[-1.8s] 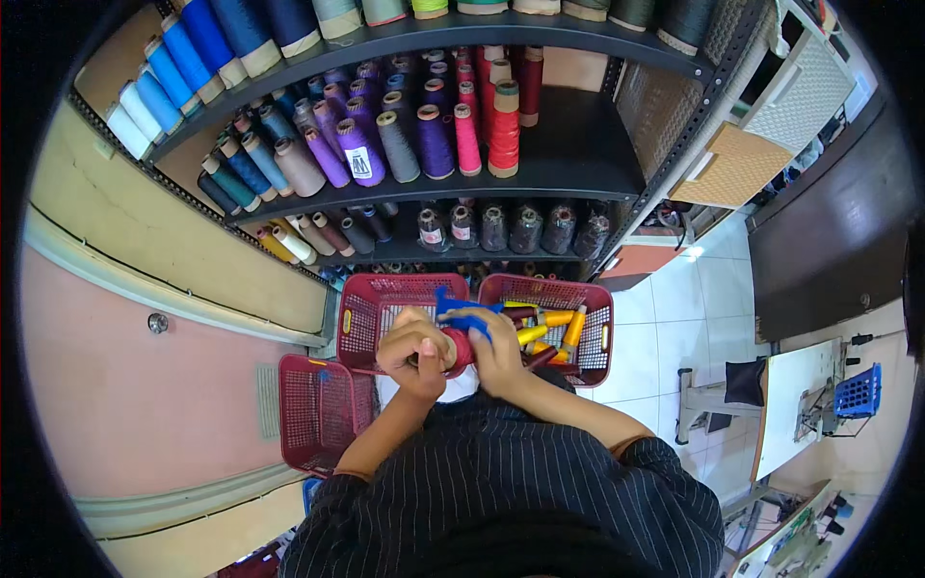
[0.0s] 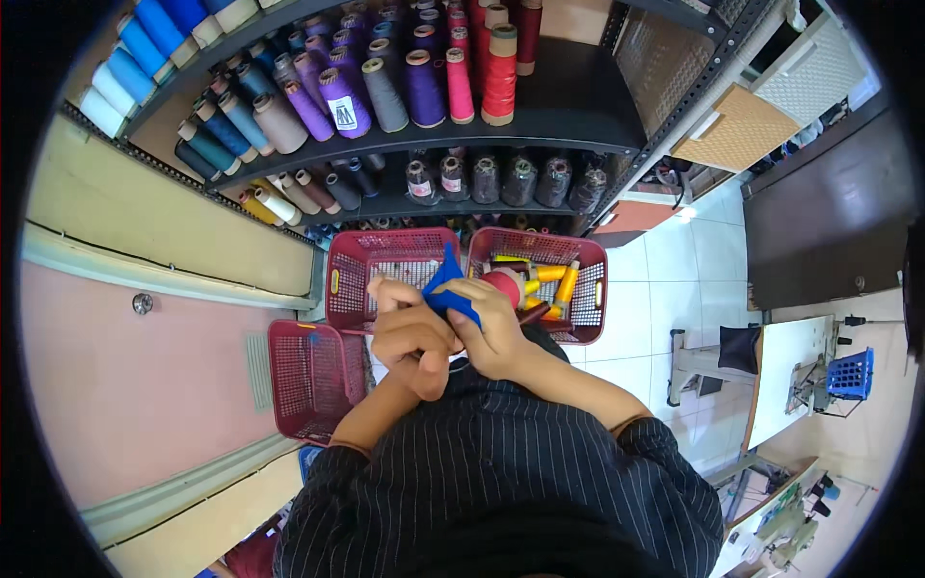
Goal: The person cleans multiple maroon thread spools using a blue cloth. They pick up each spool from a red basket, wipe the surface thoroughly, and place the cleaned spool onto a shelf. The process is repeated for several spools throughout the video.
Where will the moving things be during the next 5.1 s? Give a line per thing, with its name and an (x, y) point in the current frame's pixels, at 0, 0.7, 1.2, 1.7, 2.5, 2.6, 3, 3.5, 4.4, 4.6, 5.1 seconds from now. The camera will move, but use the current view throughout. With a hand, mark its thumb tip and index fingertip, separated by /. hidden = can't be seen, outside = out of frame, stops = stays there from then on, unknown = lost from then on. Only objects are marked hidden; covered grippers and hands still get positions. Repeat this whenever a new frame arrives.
red thread spool: (484, 296) (447, 294) (466, 306) (472, 298) (426, 311) (429, 324) (443, 316) (436, 313) (490, 320) (512, 299) (541, 279)
blue cloth: (449, 289) (504, 267) (511, 255) (531, 273) (473, 269) (443, 262) (483, 267) (475, 286) (520, 267) (545, 302) (632, 121)
left hand: (447, 350)/(443, 352) (397, 267)/(384, 272) (450, 339)/(427, 333) (457, 319)/(438, 312) (367, 296)/(375, 288) (400, 320)/(404, 320) (393, 368)/(409, 360) (368, 313)/(377, 332) (440, 370)/(473, 359) (428, 361)/(468, 353) (501, 291)/(525, 297)
right hand: (456, 306)/(444, 299) (514, 256)/(502, 251) (518, 254)/(504, 259) (544, 259)/(537, 270) (474, 274)/(467, 269) (442, 310)/(428, 289) (491, 269)/(470, 262) (483, 272)/(453, 283) (514, 289)/(502, 276) (557, 261)/(540, 267) (637, 126)/(627, 108)

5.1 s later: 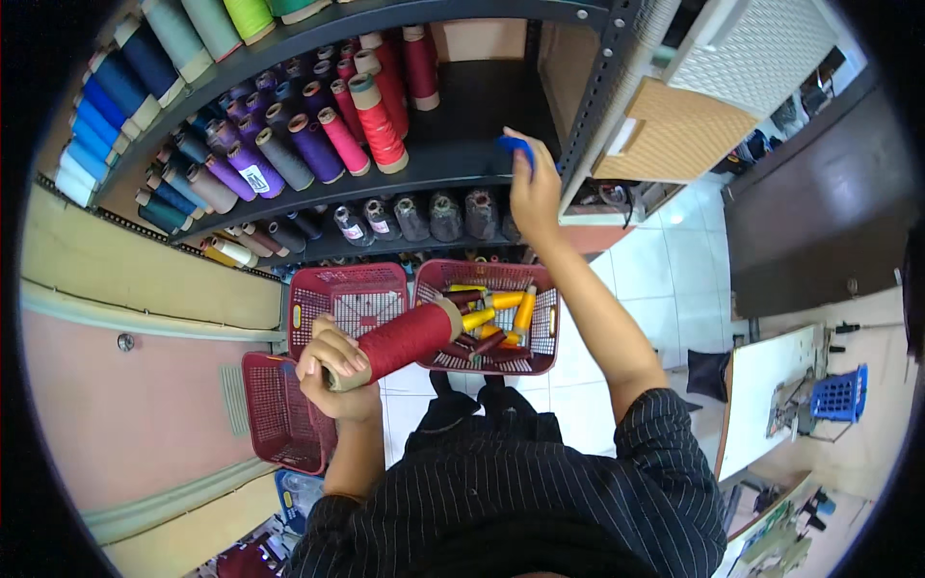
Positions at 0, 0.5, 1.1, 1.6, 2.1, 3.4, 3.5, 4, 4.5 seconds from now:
red thread spool: (400, 341) (422, 281) (431, 98) (428, 89) (426, 100) stops
blue cloth: (515, 150) (548, 151) stops
maroon thread spool with green tip: (456, 346) (456, 346) (456, 346) (456, 346) (456, 346) (456, 346) (456, 346) (455, 349) (478, 337)
left hand: (312, 369)/(345, 371) (341, 284)/(366, 300) (435, 104)/(409, 86) (452, 138)/(420, 119) (440, 313)/(440, 296) (460, 370)/(466, 355) (460, 369)/(470, 354) (454, 363)/(461, 344) (481, 337)/(478, 331)
right hand: (522, 155)/(511, 136) (502, 153)/(517, 127) (436, 148)/(453, 109) (432, 137)/(453, 100) (518, 298)/(533, 279) (466, 365)/(470, 363) (465, 360)/(469, 359) (469, 351)/(471, 347) (520, 345)/(528, 333)

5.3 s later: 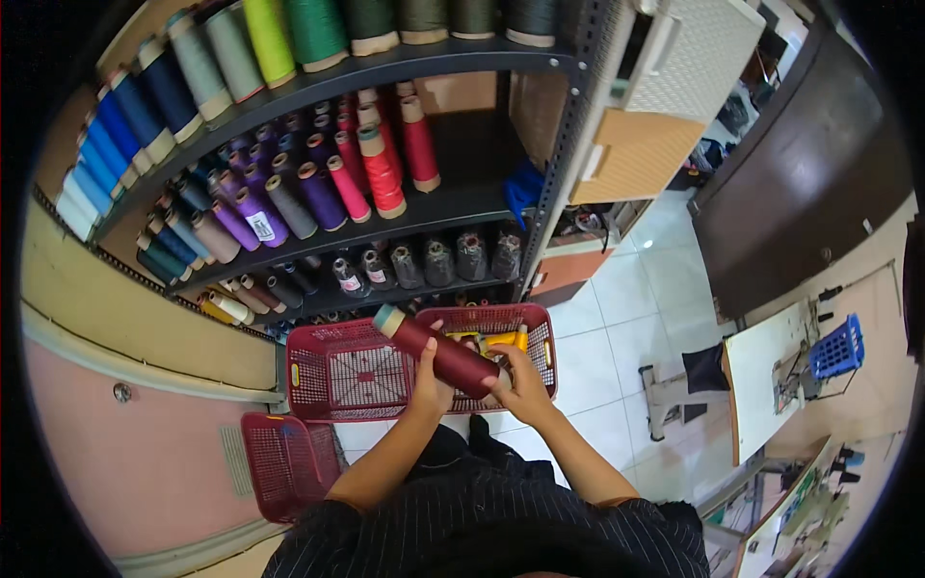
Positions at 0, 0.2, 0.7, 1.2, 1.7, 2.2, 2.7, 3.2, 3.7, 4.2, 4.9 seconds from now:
blue cloth: (523, 189) (523, 189) (523, 188) (431, 251) (441, 327) (442, 318) (450, 338) (432, 330) (415, 335) (475, 317) (507, 356)
maroon thread spool with green tip: (441, 354) (397, 359) (323, 374) (334, 343) (427, 353) (402, 345) (393, 350) (379, 335) (401, 319) (396, 358) (482, 428)
left hand: (427, 339)/(437, 324) (376, 341)/(387, 334) (299, 362)/(315, 353) (317, 337)/(334, 320) (438, 381)/(439, 317) (374, 327)/(410, 312) (388, 340)/(399, 321) (375, 325)/(378, 298) (407, 347)/(376, 287) (373, 411)/(366, 312) (503, 404)/(445, 377)
right hand: (484, 378)/(496, 346) (486, 313)/(494, 280) (500, 220)/(513, 200) (477, 218)/(470, 200) (446, 276)/(430, 246) (501, 304)/(452, 307) (487, 301)/(492, 295) (480, 315)/(484, 306) (410, 366)/(405, 302) (486, 341)/(461, 303) (526, 396)/(463, 364)

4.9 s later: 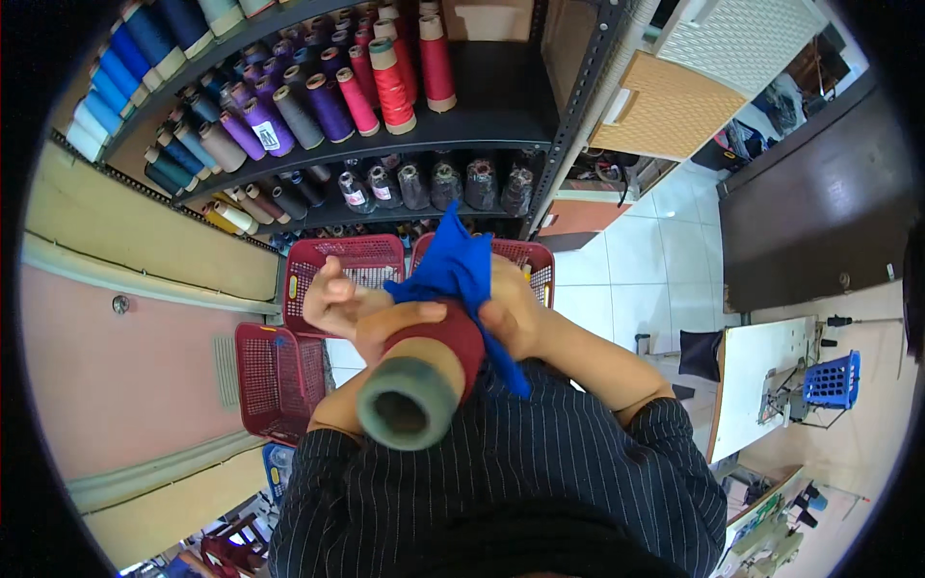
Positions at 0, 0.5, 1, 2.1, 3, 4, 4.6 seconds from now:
blue cloth: (455, 270) (501, 250) (479, 260) (447, 273) (468, 269) (440, 288) (470, 299)
maroon thread spool with green tip: (434, 354) (447, 295) (461, 318) (428, 347) (460, 329) (428, 367) (409, 385)
left hand: (459, 330)/(396, 288) (394, 306)/(295, 245) (460, 334)/(444, 321) (419, 368)/(419, 367) (460, 351)/(458, 360) (402, 401)/(403, 406) (359, 438)/(373, 415)
right hand: (480, 325)/(425, 280) (499, 251)/(490, 254) (488, 274)/(453, 266) (462, 249)/(452, 268) (483, 273)/(469, 275) (459, 293)/(448, 290) (480, 279)/(453, 300)

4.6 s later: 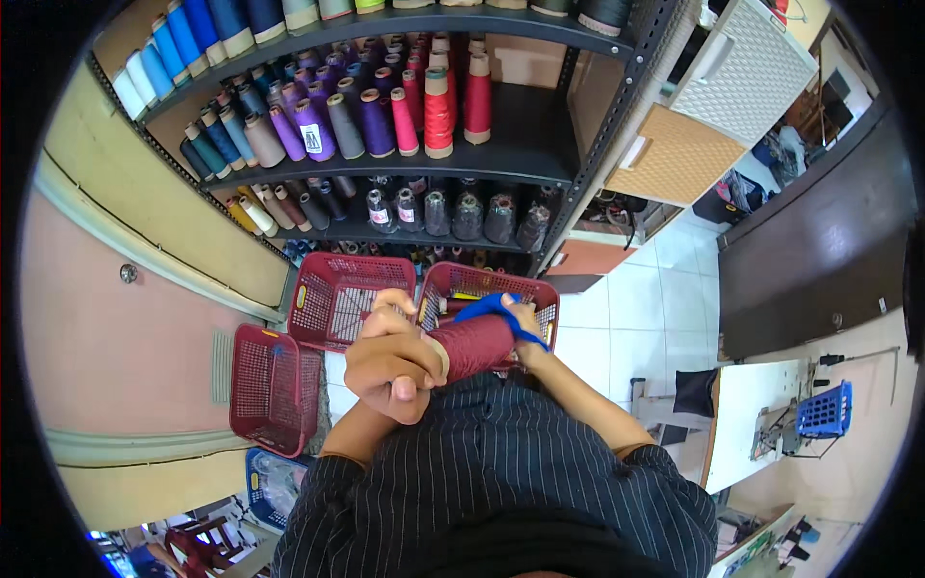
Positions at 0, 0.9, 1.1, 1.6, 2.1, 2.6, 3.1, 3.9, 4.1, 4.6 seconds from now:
blue cloth: (494, 309) (409, 369) (329, 402) (343, 367) (383, 342) (399, 351) (426, 363) (412, 293) (436, 316) (461, 353)
maroon thread spool with green tip: (462, 348) (317, 431) (311, 460) (312, 451) (340, 435) (337, 434) (336, 366) (383, 345) (388, 351) (408, 351)
left hand: (412, 390)/(417, 381) (273, 503)/(306, 469) (285, 522)/(313, 481) (318, 499)/(327, 473) (339, 458)/(353, 448) (333, 469)/(351, 449) (263, 340)/(273, 330) (346, 287)/(366, 302) (341, 284)/(361, 298) (353, 270)/(370, 286)
right hand: (506, 291)/(478, 310) (420, 366)/(395, 363) (345, 429)/(330, 413) (357, 395)/(348, 378) (398, 365)/(387, 359) (417, 356)/(409, 360) (464, 312)/(439, 295) (423, 298)/(427, 320) (436, 313)/(441, 327) (453, 335)/(448, 335)

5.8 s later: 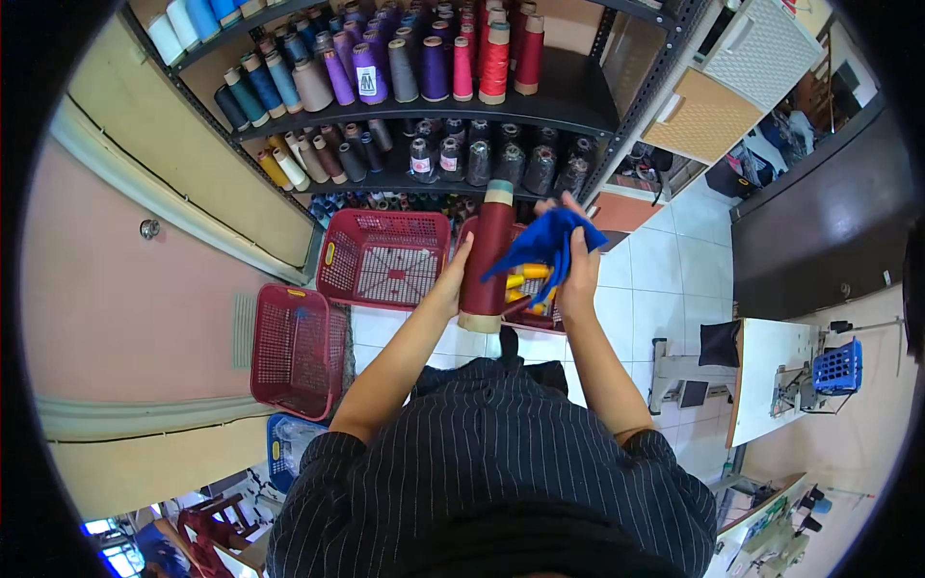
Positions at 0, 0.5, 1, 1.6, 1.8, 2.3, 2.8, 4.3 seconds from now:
blue cloth: (546, 243) (530, 264) (579, 235) (575, 180) (554, 201) (558, 205) (553, 182) (560, 165)
maroon thread spool with green tip: (487, 260) (479, 259) (529, 243) (561, 224) (541, 227) (547, 180) (542, 170) (550, 162)
left hand: (469, 231)/(504, 237) (465, 224)/(503, 234) (513, 207)/(545, 221) (542, 191)/(547, 185) (541, 167)/(535, 162) (544, 146)/(543, 153) (554, 160)/(543, 162) (529, 134)/(541, 156)
right hand: (581, 225)/(553, 207) (552, 228)/(537, 207) (593, 208)/(584, 184) (577, 172)/(581, 143) (555, 190)/(556, 160) (559, 203)/(550, 205) (557, 177)/(543, 186) (558, 166)/(545, 161)

